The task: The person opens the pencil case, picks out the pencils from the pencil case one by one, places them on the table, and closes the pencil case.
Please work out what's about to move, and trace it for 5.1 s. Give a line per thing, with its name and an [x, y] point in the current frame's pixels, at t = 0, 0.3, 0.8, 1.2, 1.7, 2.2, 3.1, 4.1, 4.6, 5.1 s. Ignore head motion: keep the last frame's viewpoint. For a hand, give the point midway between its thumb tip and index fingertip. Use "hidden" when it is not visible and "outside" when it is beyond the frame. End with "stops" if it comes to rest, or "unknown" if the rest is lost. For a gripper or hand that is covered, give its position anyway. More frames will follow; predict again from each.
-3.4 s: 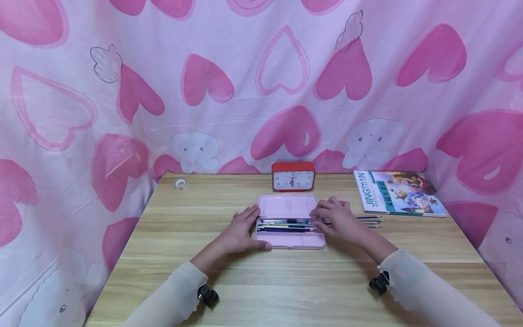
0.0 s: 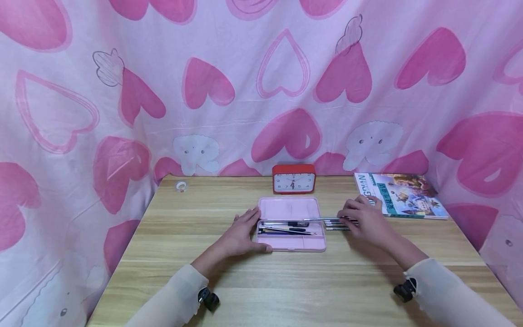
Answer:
green pencil: [328, 219] [347, 224] [354, 231] stops
right hand: [342, 221] [358, 226] [368, 235] [368, 234] [368, 234] [357, 230] [308, 227] [303, 233] [302, 232] [308, 227]

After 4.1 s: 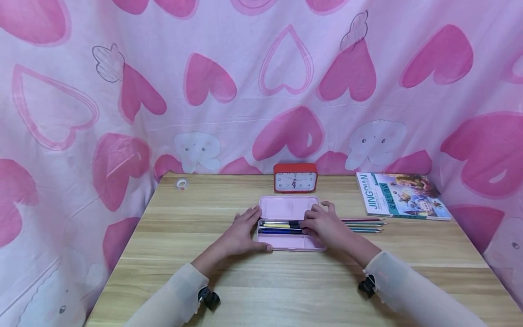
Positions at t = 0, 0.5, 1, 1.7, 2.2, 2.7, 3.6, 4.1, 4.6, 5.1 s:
dark striped pencil: [289, 230] [289, 228] [291, 223] [316, 219] [335, 220] [348, 225] [358, 233] stops
right hand: [304, 233] [303, 231] [309, 227] [334, 222] [352, 224] [368, 229] [377, 236] [377, 237] [367, 230] [342, 222]

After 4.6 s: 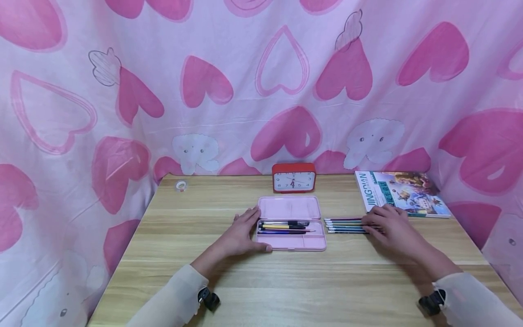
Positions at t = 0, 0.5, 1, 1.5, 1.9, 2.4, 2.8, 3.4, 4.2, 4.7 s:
red striped pencil: [288, 232] [288, 232] [288, 232] [288, 232] [288, 232] [288, 231] [288, 229] [288, 226] [298, 220] [322, 219]
right hand: [366, 229] [341, 221] [318, 223] [307, 231] [306, 235] [307, 235] [305, 234] [304, 231] [319, 222] [343, 221]

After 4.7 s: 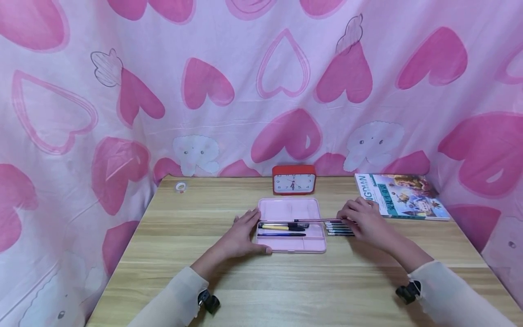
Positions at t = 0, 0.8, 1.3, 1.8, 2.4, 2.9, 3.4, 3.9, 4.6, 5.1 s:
red striped pencil: [322, 221] [353, 231] [359, 237] stops
right hand: [343, 222] [375, 235] [382, 241] [381, 240] [374, 233] [336, 224] [312, 241] [308, 244] [305, 238] [313, 206]

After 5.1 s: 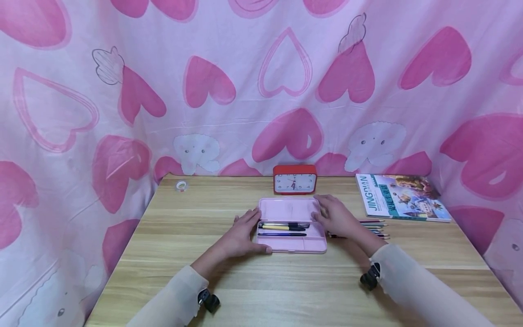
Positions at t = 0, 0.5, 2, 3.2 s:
right hand: [314, 206] [315, 199] [321, 229] [307, 236]

